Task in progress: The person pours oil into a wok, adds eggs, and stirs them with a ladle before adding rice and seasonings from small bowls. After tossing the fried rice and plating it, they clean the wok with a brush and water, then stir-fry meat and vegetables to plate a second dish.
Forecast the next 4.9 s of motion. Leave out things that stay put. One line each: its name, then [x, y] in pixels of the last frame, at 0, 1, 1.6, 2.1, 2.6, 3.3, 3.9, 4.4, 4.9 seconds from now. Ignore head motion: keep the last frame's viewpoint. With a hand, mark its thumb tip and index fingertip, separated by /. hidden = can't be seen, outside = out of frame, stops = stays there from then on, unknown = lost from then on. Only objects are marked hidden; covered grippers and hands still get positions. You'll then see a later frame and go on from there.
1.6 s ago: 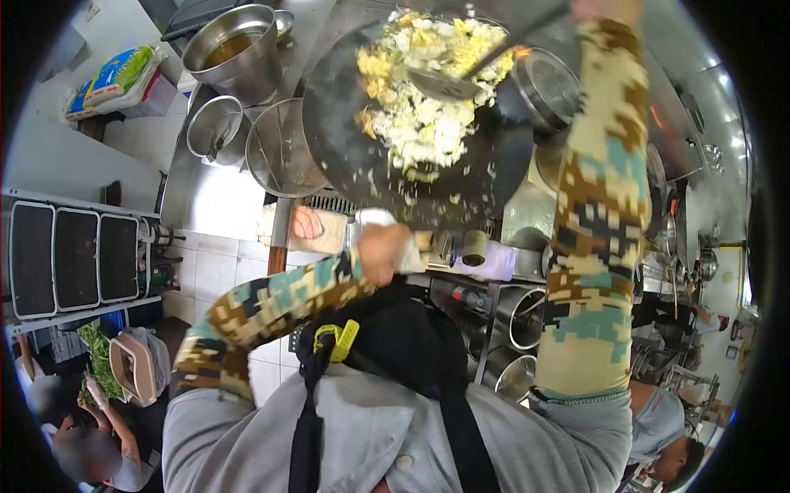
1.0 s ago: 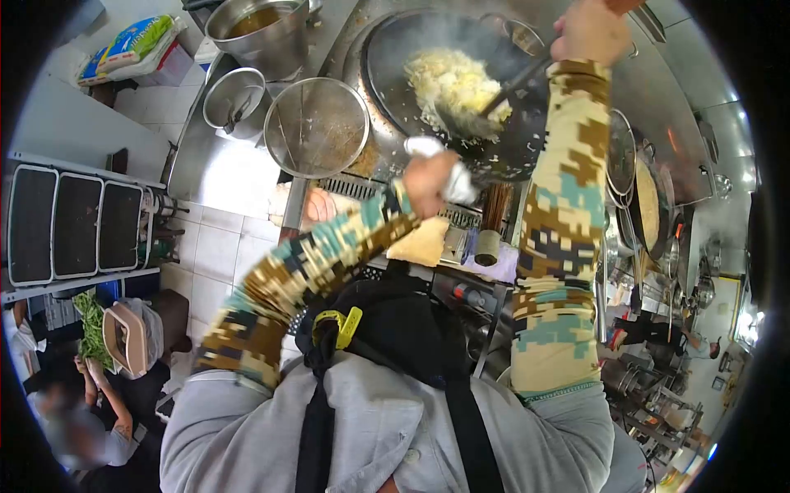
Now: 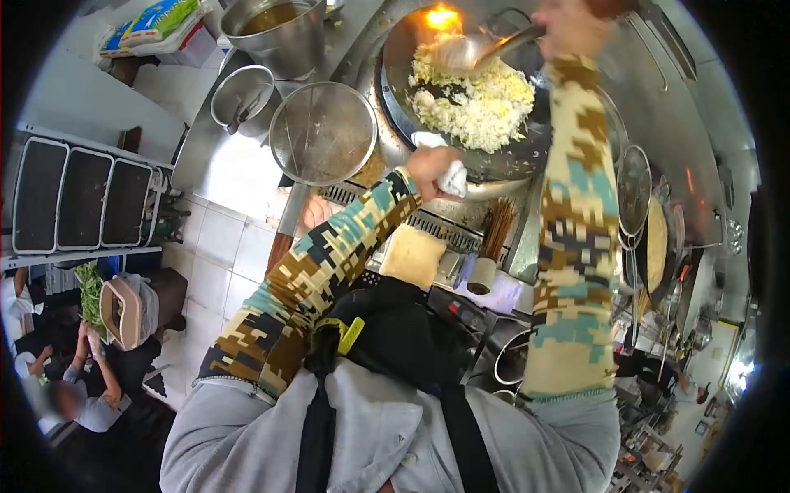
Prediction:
black wok: [469, 91] [466, 98] [476, 126] [457, 85] [471, 80] [472, 87] [472, 87] [469, 102] [464, 118]
metal ladle with wooden handle: [509, 43] [553, 75] [590, 125] [585, 93] [556, 44] [543, 78] [578, 76] [542, 126] [557, 82]
white cloth: [444, 166] [424, 204] [446, 212] [442, 164] [441, 164] [441, 164] [442, 161] [445, 181] [417, 228]
left hand: [460, 157]/[460, 162] [433, 206]/[437, 204] [442, 236]/[446, 225] [447, 146]/[452, 166] [452, 152]/[449, 172] [454, 151]/[456, 156] [453, 150]/[454, 157] [454, 201]/[458, 201] [427, 232]/[433, 226]
right hand: outside [632, 5]/[633, 15] unknown

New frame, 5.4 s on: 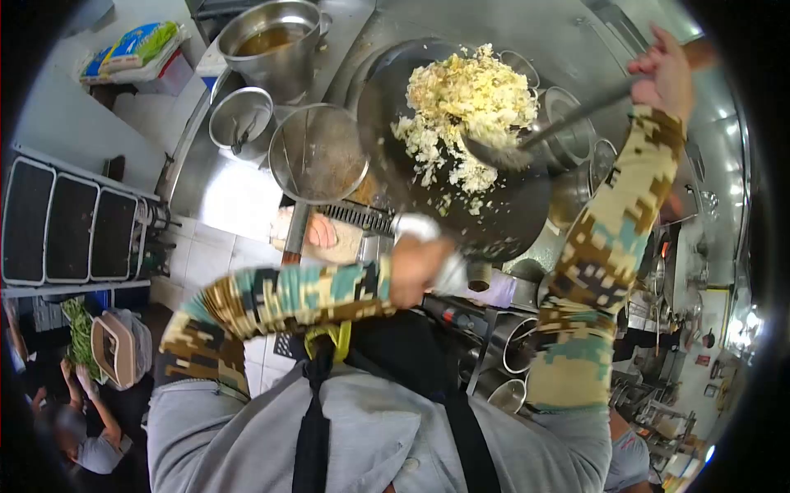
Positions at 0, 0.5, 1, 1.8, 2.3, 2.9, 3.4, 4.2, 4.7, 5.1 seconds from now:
black wok: [453, 149] [457, 120] [458, 105] [463, 106] [467, 102] [464, 103] [473, 106] [448, 112] [464, 120] [461, 103]
metal ladle with wooden handle: [565, 121] [553, 118] [509, 70] [535, 85] [530, 73] [540, 93] [539, 90] [509, 105] [535, 88] [520, 79]
white cloth: [434, 250] [438, 179] [440, 176] [431, 173] [434, 175] [435, 174] [426, 171] [439, 194] [428, 219] [441, 175]
left hand: [445, 239]/[448, 238] [444, 170]/[447, 181] [451, 163]/[453, 169] [442, 169]/[440, 172] [445, 166]/[450, 171] [444, 165]/[448, 171] [438, 160]/[442, 166] [446, 215]/[441, 202] [434, 215]/[438, 218] [447, 162]/[450, 172]
right hand: [640, 36]/[635, 35] [607, 34]/[599, 28] [554, 2]/[553, 14] [556, 41]/[561, 51] [586, 46]/[583, 52] [560, 36]/[556, 45] [564, 43]/[555, 42] [559, 16]/[565, 32] [592, 35]/[591, 42] [579, 25]/[582, 30]

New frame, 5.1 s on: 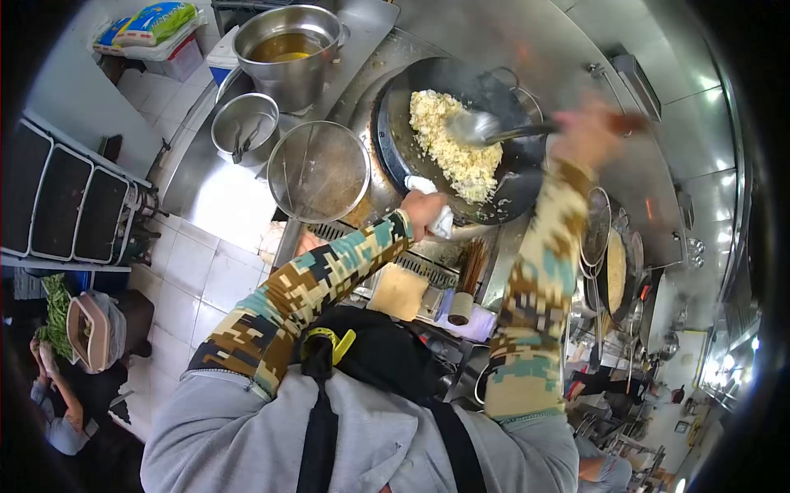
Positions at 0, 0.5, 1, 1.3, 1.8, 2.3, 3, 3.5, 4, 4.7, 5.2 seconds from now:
black wok: [465, 142] [462, 139] [462, 138] [468, 143] [464, 138] [465, 140] [452, 184] [469, 162] [459, 161] [460, 152] [463, 142]
metal ladle with wooden handle: [528, 131] [557, 166] [545, 140] [538, 107] [532, 153] [526, 127] [557, 162] [511, 153] [514, 129] [559, 173] [537, 128]
white cloth: [434, 211] [434, 211] [431, 208] [430, 208] [428, 208] [425, 208] [432, 269] [445, 236] [408, 255] [432, 210] [434, 211]
left hand: [443, 199]/[444, 208] [445, 197]/[446, 205] [441, 197]/[441, 202] [442, 198]/[441, 201] [438, 197]/[440, 200] [436, 200]/[435, 204] [455, 242]/[452, 240] [454, 255]/[456, 240] [420, 253]/[421, 251] [438, 197]/[443, 202] [445, 197]/[443, 208]
right hand: [597, 85]/[598, 89] [597, 86]/[595, 94] [601, 85]/[601, 87] [587, 68]/[589, 75] [599, 99]/[600, 113] [574, 67]/[578, 78] [659, 108]/[651, 111] [612, 84]/[606, 102] [588, 79]/[587, 82] [654, 116]/[643, 124] [579, 63]/[579, 63]

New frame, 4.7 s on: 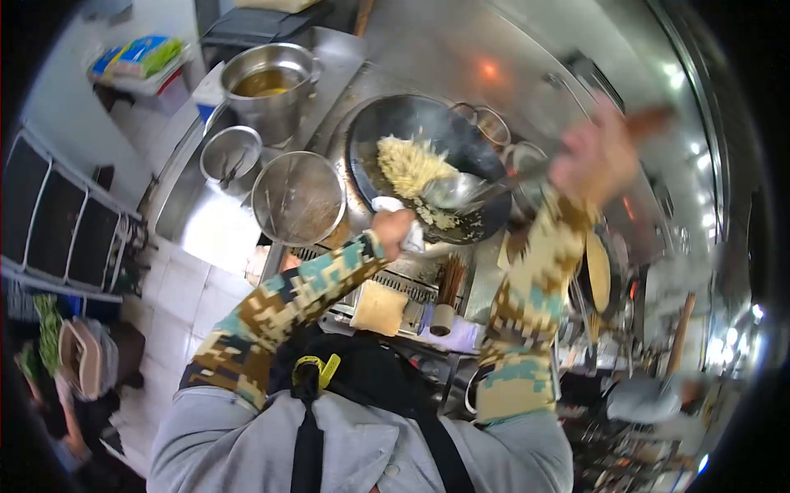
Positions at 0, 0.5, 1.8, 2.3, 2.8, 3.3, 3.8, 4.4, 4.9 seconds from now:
black wok: [426, 170] [428, 160] [435, 164] [453, 193] [431, 181] [445, 176] [459, 187] [458, 179] [439, 168]
metal ladle with wooden handle: [518, 176] [498, 140] [493, 139] [493, 189] [464, 171] [440, 256] stops
white cloth: [405, 226] [406, 227] [398, 227] [422, 257] [394, 255] [396, 229] [397, 219] [396, 222] [405, 225]
sauce squeeze bottle: hidden hidden hidden [504, 447] [504, 447] [504, 447] [504, 447] [530, 456] [521, 250]
left hand: [409, 213]/[414, 218] [416, 213]/[415, 223] [407, 220]/[408, 223] [434, 270]/[436, 255] [400, 267]/[404, 260] [403, 216]/[408, 220] [407, 206]/[415, 215] [405, 207]/[409, 213] [414, 212]/[414, 215]
right hand: [586, 99]/[578, 110] [522, 71]/[523, 72] [535, 90]/[534, 94] [616, 124]/[607, 131] [537, 99]/[531, 112] [439, 354]/[440, 346] [394, 351]/[395, 349] [524, 448]/[548, 456] [522, 280]/[542, 244]

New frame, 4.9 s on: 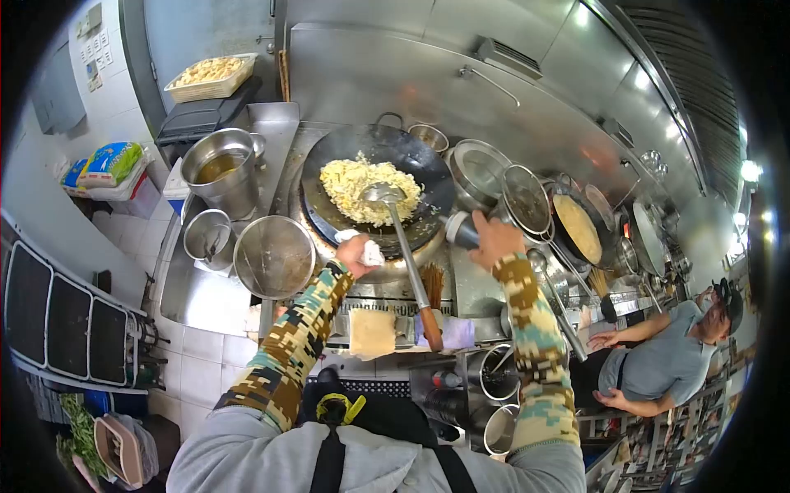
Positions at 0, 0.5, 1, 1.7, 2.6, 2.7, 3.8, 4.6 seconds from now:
black wok: [377, 191] [394, 193] [400, 196] [371, 186] [363, 200] [362, 191] [363, 190] [376, 217]
metal ladle with wooden handle: [406, 253] [406, 253] [406, 253] [381, 208] [422, 227] [427, 216] [422, 167] [421, 149]
white cloth: [365, 249] [363, 251] [353, 247] [366, 247] [364, 263] [365, 248] [371, 249] [367, 305]
sauce squeeze bottle: [467, 230] [555, 351] [560, 424] hidden hidden hidden hidden hidden
left hand: [368, 236]/[370, 238] [362, 237]/[368, 240] [357, 232]/[366, 241] [371, 237]/[374, 237] [367, 253]/[374, 257] [369, 236]/[374, 237] [375, 240]/[380, 250] [373, 299]/[377, 300]
right hand: [476, 255]/[481, 217] [538, 359]/[570, 350] [558, 410]/[578, 417] [393, 254]/[396, 224] [490, 271]/[456, 251] [521, 231]/[474, 205] [456, 106]/[455, 111] [439, 76]/[444, 72]

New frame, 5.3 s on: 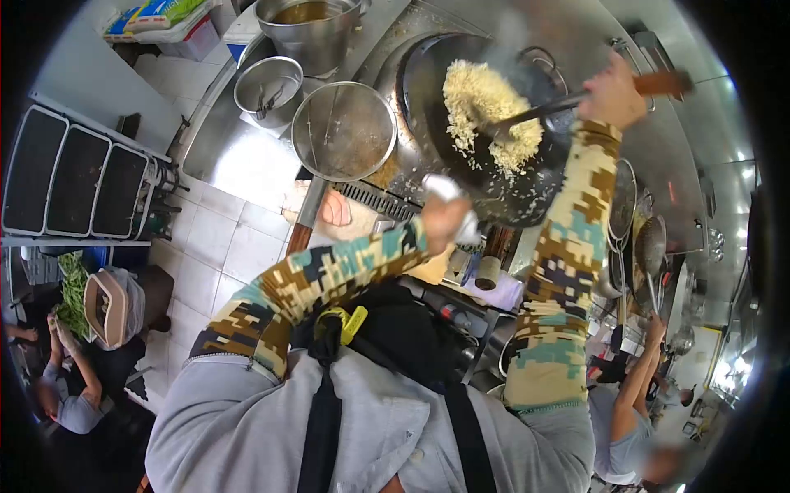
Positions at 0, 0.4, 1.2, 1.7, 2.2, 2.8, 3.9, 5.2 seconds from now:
black wok: [490, 128] [490, 108] [494, 98] [494, 99] [505, 110] [502, 112] [497, 130] [488, 110]
metal ladle with wooden handle: [555, 106] [602, 114] [589, 119] [591, 80] [579, 113] [586, 134] [593, 126] [560, 106]
white cloth: [457, 212] [462, 164] [460, 165] [454, 165] [461, 174] [478, 192] [479, 195] [456, 167]
left hand: [463, 206]/[464, 206] [472, 149]/[474, 156] [469, 155]/[468, 162] [466, 153]/[467, 157] [473, 167]/[479, 173] [494, 213]/[487, 199] [489, 181]/[494, 189] [460, 167]/[452, 177]
right hand: [615, 61]/[613, 59] [634, 53]/[627, 63] [628, 72]/[627, 92] [607, 33]/[605, 45] [625, 60]/[619, 68] [660, 49]/[655, 61] [650, 55]/[649, 68] [631, 58]/[633, 50]

